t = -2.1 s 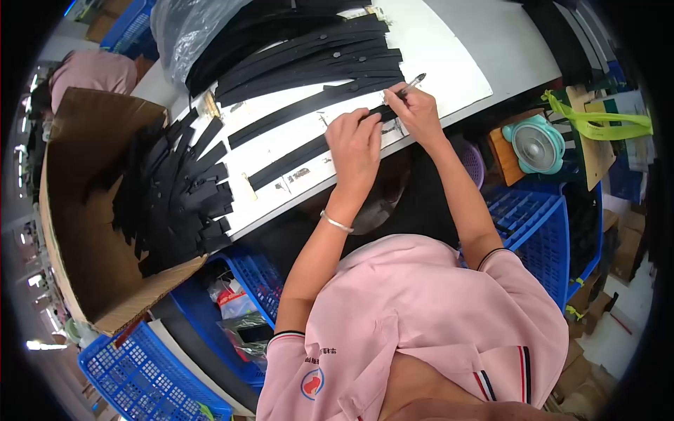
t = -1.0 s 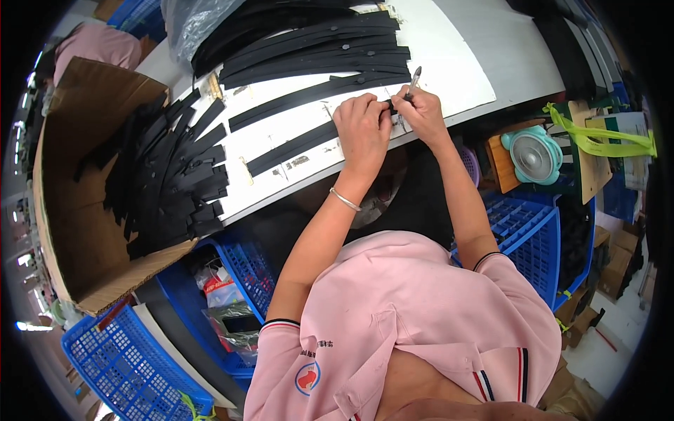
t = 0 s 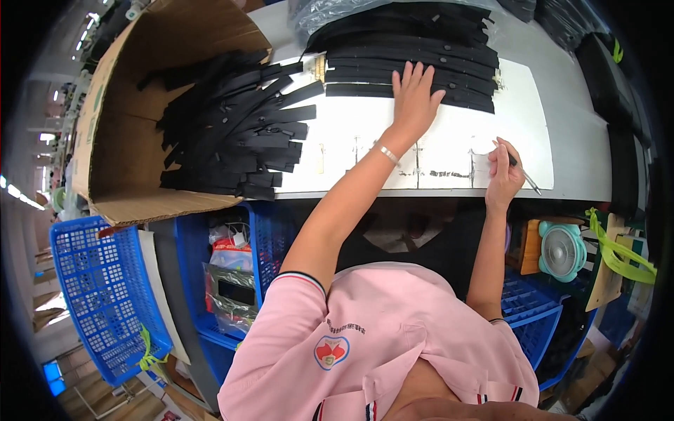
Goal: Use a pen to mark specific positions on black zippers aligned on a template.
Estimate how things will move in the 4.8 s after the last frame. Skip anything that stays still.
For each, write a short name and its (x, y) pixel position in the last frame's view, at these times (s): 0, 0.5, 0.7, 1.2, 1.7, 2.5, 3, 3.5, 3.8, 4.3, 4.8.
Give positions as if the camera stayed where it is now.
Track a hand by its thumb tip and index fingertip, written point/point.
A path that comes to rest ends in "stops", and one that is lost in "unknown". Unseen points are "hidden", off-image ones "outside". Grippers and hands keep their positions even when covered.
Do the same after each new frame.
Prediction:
pen: (523, 175) (515, 163) (510, 159) (508, 162) (452, 194) (498, 201) (492, 201) (403, 141) (399, 142) (395, 145) (451, 141)
black zipper: hidden hidden hidden (261, 113) (373, 139) (412, 154) (406, 156) (414, 157) stops
left hand: (441, 91)/(430, 69) (283, 117)/(283, 106) (281, 107)/(281, 98) (301, 100)/(300, 97) (437, 163)/(440, 149) (381, 185)/(365, 155) (376, 189)/(357, 159) (380, 189)/(360, 158) (381, 188)/(360, 156) (380, 188)/(357, 156) (377, 188)/(354, 156)
right hand: (501, 148)/(497, 140) (493, 141)/(490, 136) (490, 138)/(485, 132) (488, 141)/(484, 136) (451, 170)/(460, 160) (495, 176)/(498, 161) (483, 169)/(484, 155) (373, 142)/(373, 146) (371, 144)/(373, 145) (370, 152)/(375, 160) (421, 139)/(413, 148)

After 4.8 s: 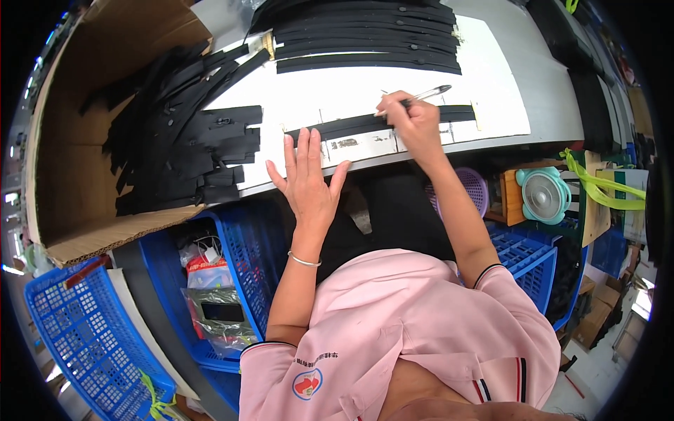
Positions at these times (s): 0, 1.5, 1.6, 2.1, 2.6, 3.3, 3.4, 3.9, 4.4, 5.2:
pen: (419, 97) (428, 98) (443, 97) (472, 96) (466, 99) (490, 107) (492, 107) (491, 105) (487, 103) (477, 102)
black zipper: (379, 121) (384, 119) (386, 119) (382, 123) (376, 122) (377, 121) (378, 113) (372, 74) stops
black zipper: hidden hidden hidden hidden hidden hidden hidden hidden (173, 131) (269, 128)
left hand: (347, 164)/(314, 134) (377, 129)/(375, 124) (376, 128)/(374, 123) (421, 117)/(420, 109) (432, 118)/(433, 113) (426, 137)/(420, 114) (423, 127)/(417, 104) (297, 80)/(296, 64) (194, 103)/(189, 97) (343, 126)/(342, 117)
right hand: (386, 100)/(379, 112) (407, 104)/(403, 113) (416, 100)/(411, 109) (451, 92)/(444, 102) (447, 94)/(442, 102) (468, 100)/(459, 108) (468, 100)/(459, 107) (469, 97)/(459, 102) (465, 95)/(456, 100) (461, 94)/(457, 83)

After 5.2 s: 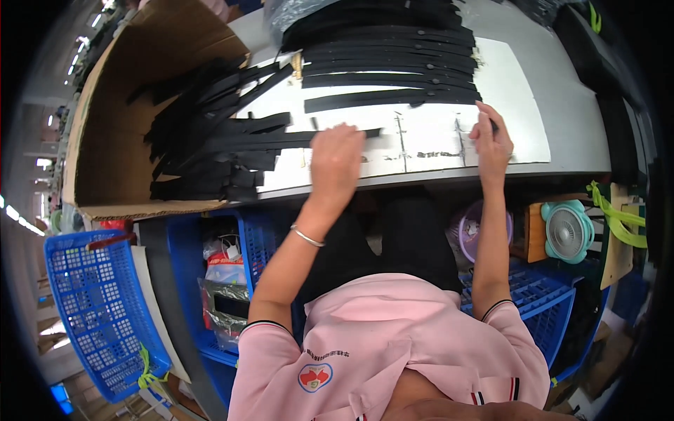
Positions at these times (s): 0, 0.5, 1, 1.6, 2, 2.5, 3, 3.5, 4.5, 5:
pen: (493, 126) (455, 187) (490, 184) (488, 178) (389, 119) (376, 123) (372, 124) (419, 115) (436, 121) (430, 121)
black zipper: (290, 140) (367, 136) (396, 139) (391, 140) (388, 141) (384, 142) (385, 141) (386, 141) (394, 141) (398, 139)
left hand: (357, 144)/(357, 135) (388, 169)/(374, 139) (357, 178)/(335, 150) (359, 177)/(331, 147) (361, 176)/(333, 146) (362, 176)/(333, 146) (361, 176)/(333, 146) (360, 176)/(331, 147) (396, 147)/(392, 143) (393, 149)/(390, 145)
right hand: (476, 118)/(473, 106) (448, 159)/(450, 138) (489, 153)/(489, 137) (485, 143)/(484, 130) (356, 127)/(354, 129) (347, 132)/(351, 133) (346, 138)/(352, 147) (386, 123)/(383, 132) (408, 124)/(409, 134) (408, 133)/(411, 140)

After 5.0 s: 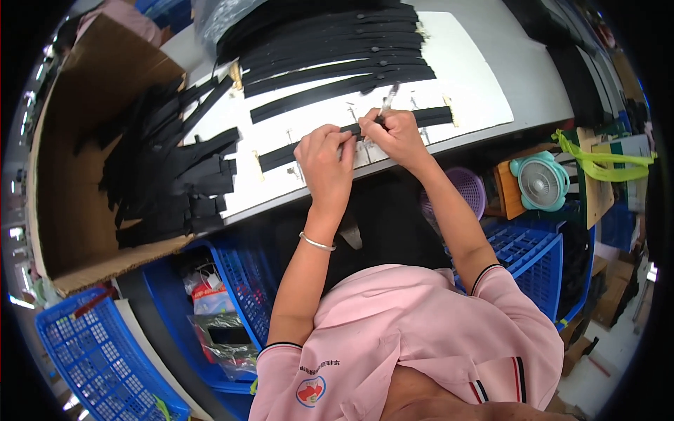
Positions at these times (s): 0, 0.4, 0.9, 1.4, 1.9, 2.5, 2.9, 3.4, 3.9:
pen: (384, 105) (454, 93) (439, 98) (436, 98) (471, 103) (464, 97) (450, 103) (444, 160) (460, 159)
black zipper: (355, 131) (353, 134) (350, 135) (348, 134) (351, 118) (346, 98) stops
black zipper: hidden hidden hidden hidden hidden (171, 169) (267, 154) (339, 136) (354, 133)
left hand: (351, 142)/(347, 139) (357, 138)/(352, 133) (408, 125)/(407, 119) (406, 124)/(405, 118) (390, 132)/(381, 108) (228, 153)/(227, 138) (354, 135)/(347, 123) (362, 158)/(337, 128) (317, 178)/(283, 154)
right hand: (364, 122)/(368, 128) (427, 95)/(421, 102) (417, 101)/(417, 109) (414, 108)/(414, 113) (441, 101)/(435, 109) (439, 95)/(432, 103) (433, 98)/(427, 92) (436, 135)/(437, 115) (450, 126)/(449, 109)

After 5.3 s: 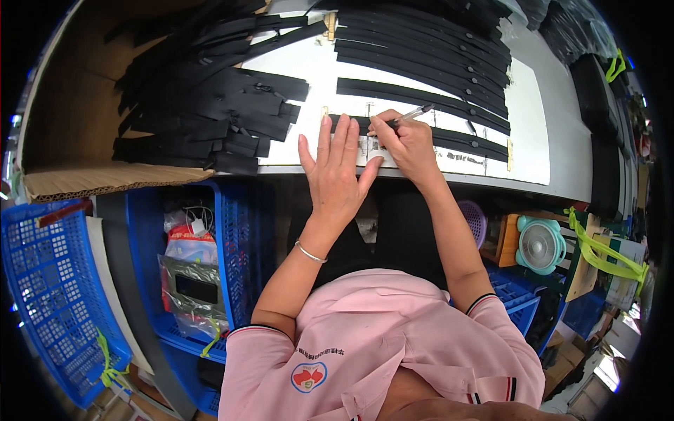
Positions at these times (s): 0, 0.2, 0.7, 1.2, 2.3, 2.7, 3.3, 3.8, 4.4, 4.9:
pen: (405, 117) (423, 118) (469, 126) (468, 128) (520, 144) (512, 142) (507, 142) (518, 152) (520, 150) (518, 145)
black zipper: (427, 99) (427, 99) (427, 99) (427, 99) (427, 99) (427, 99) (427, 99) (419, 86) hidden hidden
black zipper: (423, 136) (422, 135) (429, 135) (427, 135) (429, 137) (431, 136) (430, 134) (427, 96) (423, 65) (424, 73)
left hand: (376, 160)/(354, 124) (374, 161)/(353, 125) (378, 161)/(357, 124) (421, 170)/(417, 138) (415, 167)/(414, 137) (473, 153)/(475, 144) (469, 151)/(470, 144) (466, 113)/(478, 92) (437, 74)/(445, 55) (270, 47)/(265, 42)
right hand: (374, 122)/(373, 129) (390, 122)/(385, 130) (445, 117)/(439, 125) (444, 122)/(439, 131) (498, 131)/(489, 139) (491, 130)/(482, 136) (487, 137)/(481, 144) (498, 143)/(490, 150) (499, 139)/(491, 147) (498, 136)/(490, 142)

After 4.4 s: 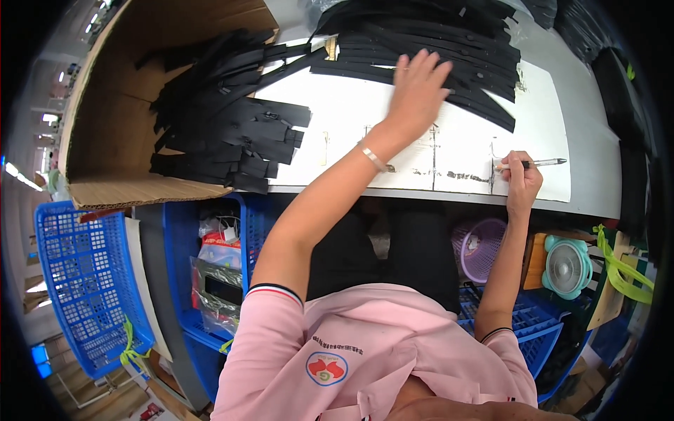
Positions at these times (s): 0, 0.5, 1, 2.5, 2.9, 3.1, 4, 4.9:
pen: (535, 163) (533, 158) (533, 155) (512, 217) (463, 161) (428, 143) (410, 141) (479, 146)
black zipper: hidden (230, 99) (301, 112) (425, 152) (420, 154) (420, 154) (423, 155) (428, 156)
black zipper: hidden hidden (344, 100) (398, 92) stops
left hand: (440, 88)/(446, 66) (281, 73)/(277, 68) (340, 96)/(337, 91) (366, 184)/(352, 151) (369, 182)/(355, 152) unknown
right hand: (512, 153)/(504, 161) (511, 149)/(503, 156) (511, 146)/(504, 154) (512, 184)/(516, 168) (434, 153)/(425, 147) (388, 141)/(386, 143) (376, 146)/(375, 152) (450, 141)/(442, 149)

